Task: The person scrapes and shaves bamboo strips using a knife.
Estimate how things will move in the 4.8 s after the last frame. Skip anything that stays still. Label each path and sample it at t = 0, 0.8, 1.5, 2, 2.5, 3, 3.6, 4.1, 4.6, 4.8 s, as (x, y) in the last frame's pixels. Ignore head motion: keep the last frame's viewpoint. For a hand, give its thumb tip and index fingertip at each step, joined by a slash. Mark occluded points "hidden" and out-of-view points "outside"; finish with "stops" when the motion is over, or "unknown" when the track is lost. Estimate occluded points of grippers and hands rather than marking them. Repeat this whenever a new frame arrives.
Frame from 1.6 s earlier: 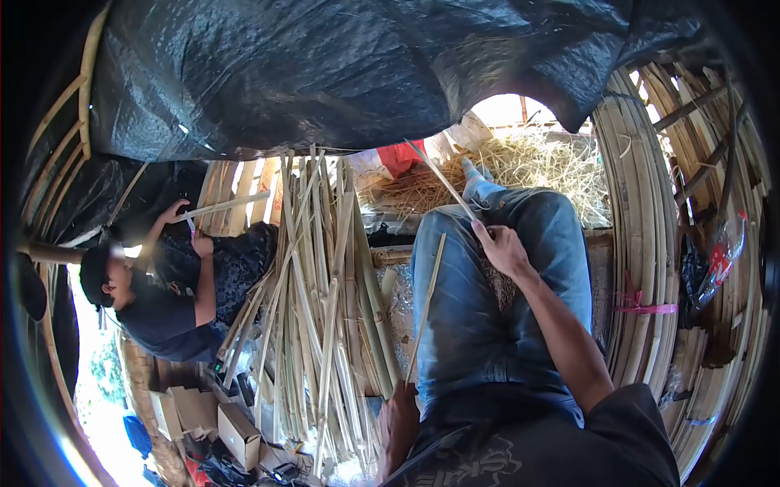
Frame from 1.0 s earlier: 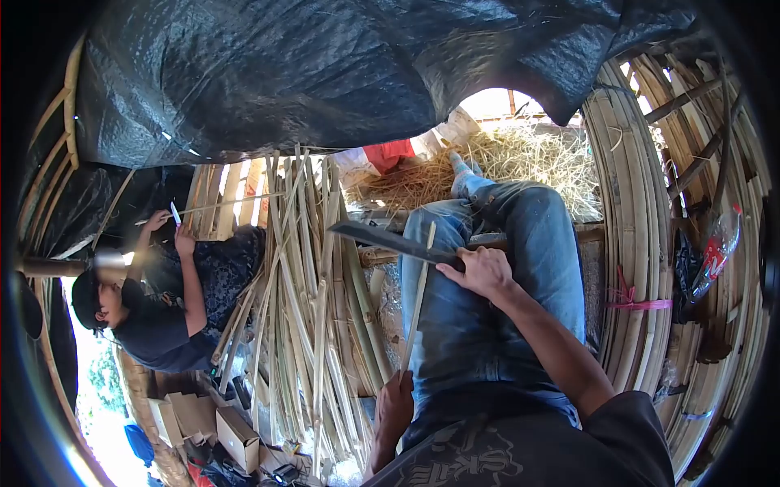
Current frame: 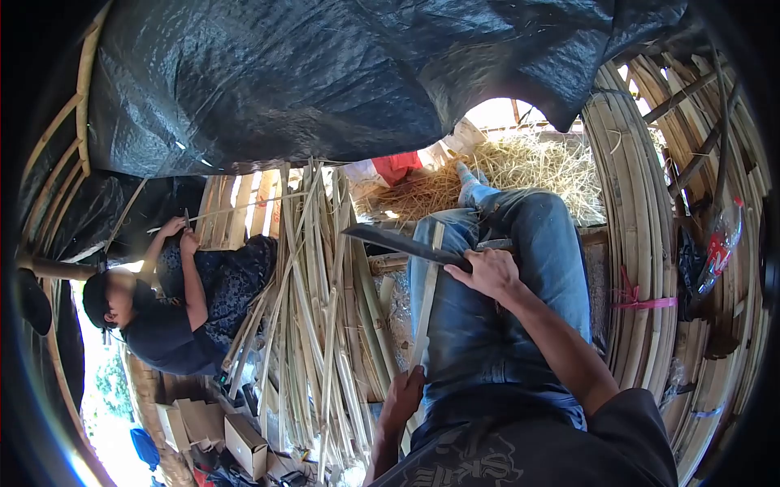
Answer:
large knife with dark handle: (417, 248) (414, 265) (425, 236) (417, 274) (413, 275) (417, 268) (415, 257) (413, 270) (413, 272) (418, 264)
flat bamboo strip: (425, 310) (422, 320) (415, 356) (422, 316) (426, 320) (423, 320) (416, 350) (419, 321) (416, 336) (415, 346)
left hand: (418, 367)/(420, 389) (418, 364)/(419, 386) (409, 417)/(410, 439) (420, 354)/(417, 375) (423, 363)/(421, 382) (422, 376)/(418, 397) (409, 417)/(407, 438) (417, 357)/(415, 378) (414, 393)/(416, 415) (410, 407)/(411, 428)
right hand: (447, 269)/(472, 262) (446, 283)/(471, 277) (450, 255)/(476, 257) (447, 289)/(474, 278) (449, 293)/(470, 280) (448, 286)/(476, 276) (448, 276)/(473, 271) (446, 288)/(474, 279) (447, 287)/(474, 277) (449, 280)/(475, 272)

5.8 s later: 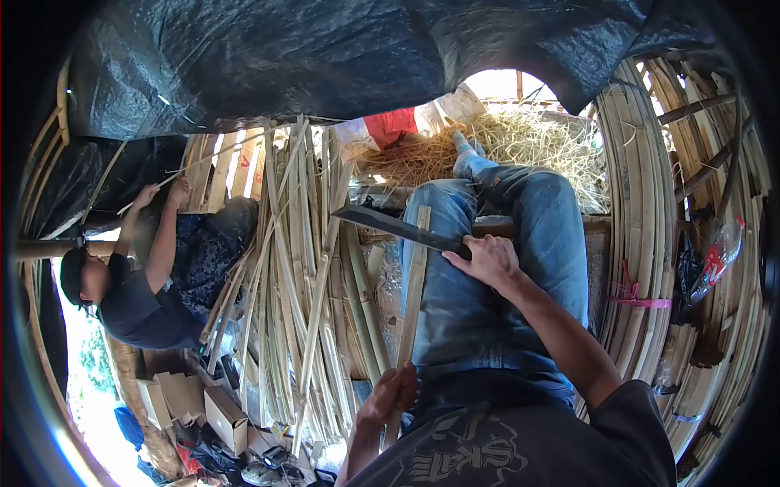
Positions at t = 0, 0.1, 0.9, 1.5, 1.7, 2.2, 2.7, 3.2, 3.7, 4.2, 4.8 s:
large knife with dark handle: (409, 231) (416, 229) (408, 236) (409, 239) (411, 232) (441, 179) (473, 245) (467, 203) (438, 147) (442, 172) (517, 183)
flat bamboo strip: (411, 310) (407, 323) (403, 286) (410, 289) (410, 295) (384, 319) (311, 309) (341, 279) (323, 293) (323, 292) (360, 261)
left hand: (405, 361)/(402, 383) (401, 378)/(397, 401) (397, 338)/(387, 335) (404, 339)/(403, 353) (403, 349)/(405, 365) (375, 383)/(383, 395) (328, 356)/(347, 357) (357, 348)/(369, 355) (345, 356)/(354, 367) (344, 350)/(353, 364) (374, 328)/(374, 337)
right hand: (445, 255)/(473, 249) (447, 251)/(473, 245) (444, 258)/(471, 251) (446, 260)/(470, 250) (446, 255)/(470, 247) (463, 212)/(477, 222) (489, 250)/(503, 269) (501, 223)/(501, 233) (463, 154)/(479, 147) (481, 186)/(479, 173) (539, 182)/(547, 185)

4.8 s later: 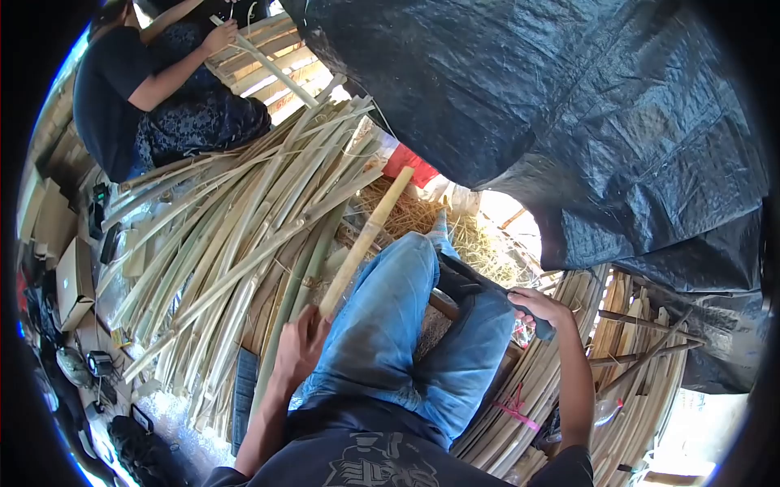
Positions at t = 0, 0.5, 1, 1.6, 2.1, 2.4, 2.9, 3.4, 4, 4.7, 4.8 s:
large knife with dark handle: (494, 287) (527, 269) (487, 286) (453, 261) (462, 248) (477, 241) (482, 246) (482, 255) (482, 257) (472, 251) (468, 255)
flat bamboo strip: (357, 256) (358, 241) (394, 257) (391, 267) (426, 277) stops
left hand: (329, 318)/(316, 326) (331, 304)/(321, 308) (357, 322)/(342, 327) (351, 330)/(343, 336) (380, 333)/(367, 332) (379, 331)/(365, 331) (377, 328)/(363, 327) stops
right hand: (510, 297)/(511, 303) (531, 277)/(529, 275) (486, 290)/(487, 280) (441, 278)/(442, 277) (456, 268)/(457, 263) (465, 254)/(471, 250) (469, 263)/(472, 262) (470, 263)/(471, 263) (473, 255)/(470, 259) (471, 253)/(465, 259) (471, 254)/(463, 258)

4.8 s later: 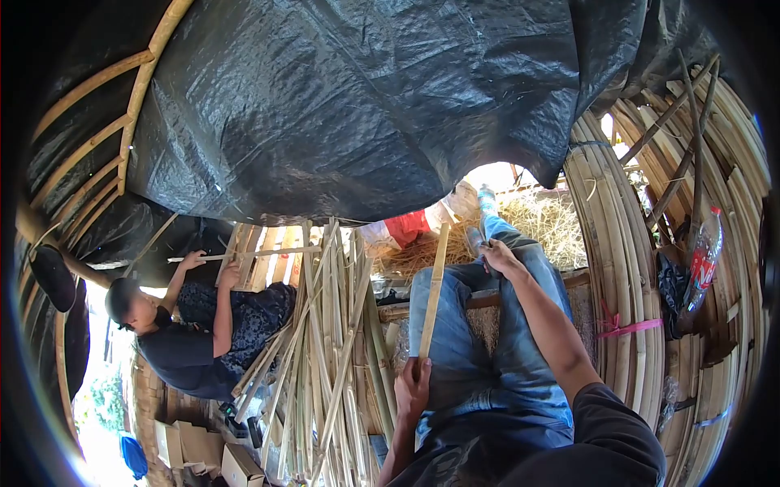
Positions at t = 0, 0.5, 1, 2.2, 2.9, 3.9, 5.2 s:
large knife with dark handle: (479, 246) (491, 245) (491, 233) (487, 235) (512, 256) (524, 276) (533, 295)
flat bamboo strip: (433, 302) (429, 302) (432, 302) (416, 308) (415, 302) stops
left hand: (426, 360)/(423, 364) (425, 361)/(419, 363) (427, 357)/(422, 361) (407, 343)/(425, 361) (405, 339)/(421, 359) stops
right hand: (478, 244)/(479, 252) (485, 231)/(485, 234) (492, 227)/(490, 230) (489, 251)/(489, 249) (556, 239)/(542, 243) (567, 256)/(557, 264) (578, 312)/(568, 294)

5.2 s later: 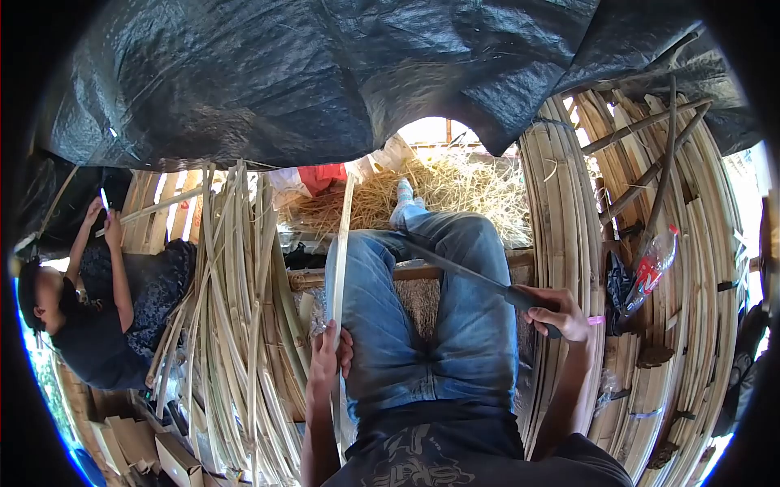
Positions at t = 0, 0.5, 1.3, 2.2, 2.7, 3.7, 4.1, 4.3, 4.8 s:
large knife with dark handle: (481, 281) (538, 237) (466, 177) (452, 207) (412, 215) (402, 183) (494, 159) (494, 179) (460, 191)
right hand: (533, 309)/(520, 284) (571, 281)/(573, 255) (472, 195)/(477, 177) (474, 208)/(478, 201) (417, 221)/(423, 214) (427, 189)/(424, 190) (518, 178)/(518, 174) (518, 195)/(517, 193) (490, 196)/(488, 192)

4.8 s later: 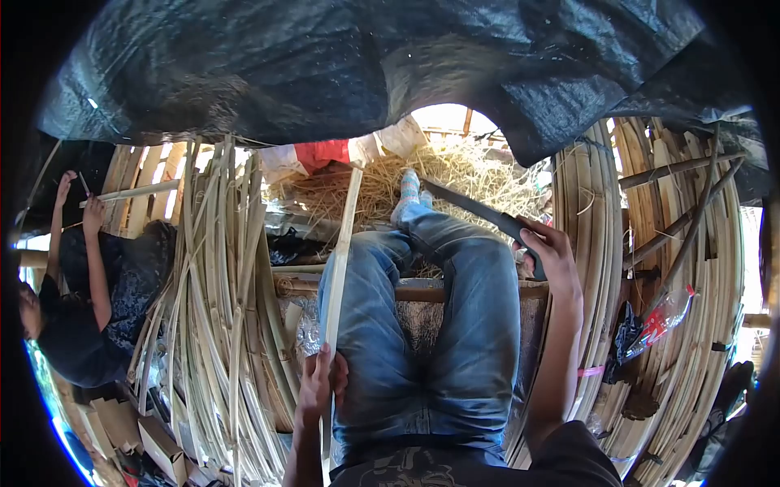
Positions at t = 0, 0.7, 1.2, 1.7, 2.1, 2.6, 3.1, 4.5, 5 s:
large knife with dark handle: (487, 214) (543, 234) (501, 281) (303, 343) (314, 330) (317, 331) (310, 347) (313, 333) (340, 276)
flat bamboo strip: (338, 280) (328, 316) (334, 328) (347, 312) (354, 321) (337, 357) (345, 338) (352, 357) (349, 357)
left hand: (321, 342)/(342, 372) (314, 348)/(342, 370) (322, 379)/(348, 374) (340, 372)/(337, 366) (345, 360)/(338, 360) (329, 397)/(323, 399) (336, 382)/(330, 379) (338, 412)/(334, 414) (336, 419)/(331, 415)
right hand: (523, 230)/(518, 220) (570, 272)/(568, 253) (458, 381)/(452, 385) (362, 366)/(384, 354) (359, 361)/(378, 337) (359, 356)/(383, 338) (356, 372)/(376, 349) (357, 363)/(380, 347) (369, 315)/(395, 309)

